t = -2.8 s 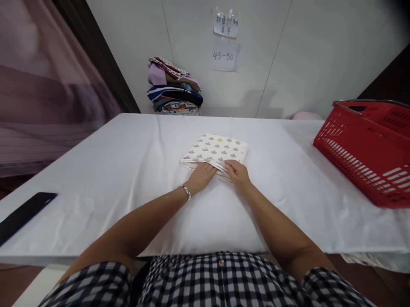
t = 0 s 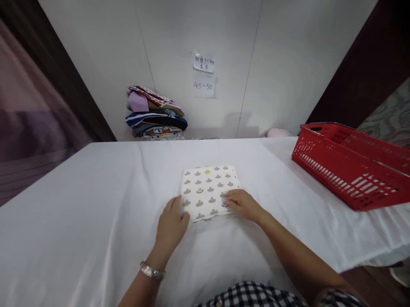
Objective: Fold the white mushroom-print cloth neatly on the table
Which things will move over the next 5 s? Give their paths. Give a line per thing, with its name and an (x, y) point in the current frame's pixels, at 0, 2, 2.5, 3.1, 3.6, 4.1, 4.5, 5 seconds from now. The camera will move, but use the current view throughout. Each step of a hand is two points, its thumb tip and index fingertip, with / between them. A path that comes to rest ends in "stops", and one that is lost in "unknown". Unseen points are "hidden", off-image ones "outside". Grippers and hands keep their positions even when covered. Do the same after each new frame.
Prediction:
white mushroom-print cloth: (209, 191) (210, 192) (200, 189) (207, 191) (210, 196) stops
left hand: (186, 210)/(183, 196) (192, 193)/(179, 182) (181, 190)/(166, 183) (178, 176)/(166, 173) (188, 201)/(178, 195) (189, 206)/(184, 212) (186, 208)/(183, 210) (182, 207)/(182, 209)
right hand: (226, 201)/(224, 204) (235, 198)/(236, 186) (226, 182)/(225, 172) (228, 187)/(230, 184) (233, 198)/(235, 198) (209, 208)/(204, 202) (192, 207)/(189, 209) (187, 221)/(186, 220)

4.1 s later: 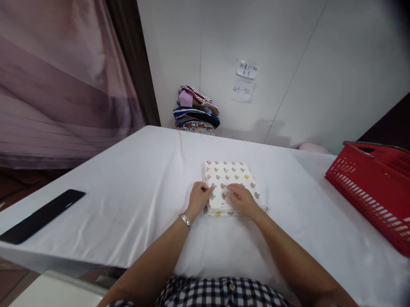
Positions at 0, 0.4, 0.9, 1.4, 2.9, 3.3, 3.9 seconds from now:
left hand: (213, 187)/(207, 191) (210, 188)/(207, 190) (207, 186)/(206, 188) (208, 187)/(207, 193) (210, 194)/(205, 200) stops
right hand: (230, 193)/(226, 188) (214, 188)/(212, 190) (210, 197)/(209, 197) (209, 213)/(206, 206) (207, 215)/(205, 206) (217, 206)/(211, 197) (221, 201)/(216, 193)

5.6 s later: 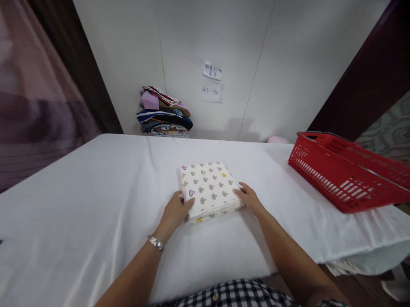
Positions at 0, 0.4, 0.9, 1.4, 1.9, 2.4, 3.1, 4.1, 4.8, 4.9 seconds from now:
white mushroom-print cloth: (209, 189) (209, 190) (197, 187) (195, 186) (196, 186) (194, 187) (192, 186) (197, 185) stops
left hand: (193, 198)/(184, 193) (190, 196)/(182, 190) (170, 181)/(167, 175) (204, 218)/(206, 204) (193, 216)/(203, 207) (198, 224)/(204, 207) (206, 221)/(203, 205) (196, 220)/(204, 204) (191, 221)/(200, 207) (181, 220)/(192, 205)
right hand: (236, 190)/(237, 183) (233, 193)/(237, 183) (216, 202)/(222, 190) (210, 213)/(207, 211) (204, 213)/(205, 211) (208, 214)/(207, 213) (224, 176)/(222, 169) (229, 177)/(225, 170) (206, 216)/(196, 209) (205, 217)/(195, 212)

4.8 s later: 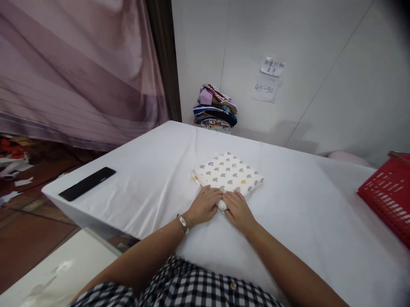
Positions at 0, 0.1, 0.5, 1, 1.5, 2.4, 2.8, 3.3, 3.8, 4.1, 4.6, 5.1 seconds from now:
left hand: (213, 206)/(224, 197) (206, 202)/(218, 193) (196, 173)/(193, 169) (196, 171)/(196, 172) (200, 172)/(197, 169) (201, 171)/(199, 166) (199, 174)/(197, 167) (198, 175)/(196, 168) (197, 174)/(199, 169) (201, 184)/(206, 182) (203, 185)/(209, 185) (203, 185)/(207, 189)
right hand: (227, 207)/(220, 197) (226, 208)/(219, 199) (226, 209)/(217, 201) (227, 210)/(218, 202) (224, 211)/(215, 201) (223, 208)/(215, 201) (223, 209)/(213, 204) (222, 210)/(213, 205) (221, 211)/(213, 205) (219, 209)/(215, 201) (216, 197)/(216, 200) (217, 197)/(216, 200)

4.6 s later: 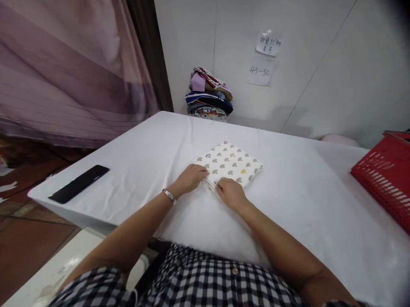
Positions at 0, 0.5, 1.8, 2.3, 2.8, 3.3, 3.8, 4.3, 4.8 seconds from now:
white mushroom-print cloth: (227, 166) (227, 167) (226, 168) (225, 167) (225, 166) (224, 167) (227, 164) (224, 171) (222, 174)
left hand: (204, 176)/(210, 176) (204, 176)/(208, 179) (200, 176)/(204, 177) (216, 175)/(218, 169) (210, 176)/(213, 168) (204, 165)/(204, 159) (209, 164)/(207, 156) (208, 164)/(206, 156) (202, 161)/(195, 155)
right hand: (218, 187)/(218, 190) (219, 186)/(218, 190) (219, 192)/(217, 194) (217, 197)/(213, 196) (208, 193)/(206, 185) (201, 208)/(204, 189) (207, 200)/(205, 182) (226, 173)/(226, 166) (228, 150)/(230, 146)

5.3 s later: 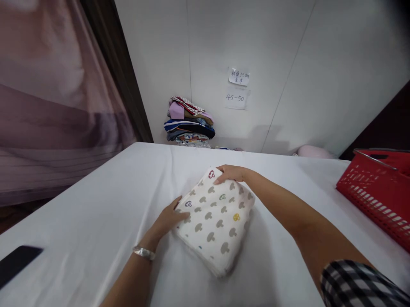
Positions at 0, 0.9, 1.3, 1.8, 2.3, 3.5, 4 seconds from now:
white mushroom-print cloth: (215, 218) (219, 204) stops
left hand: (188, 213)/(183, 197) (193, 234)/(203, 223) (200, 239)/(202, 224) (203, 231)/(204, 222) (201, 231)/(203, 225) (202, 231)/(201, 231) (197, 210)/(192, 214)
right hand: (216, 185)/(210, 178) (252, 219)/(244, 213) (263, 220)/(256, 211) (256, 224)/(250, 216) (257, 224)/(250, 218) (250, 228)/(243, 226) (242, 232)/(234, 224)

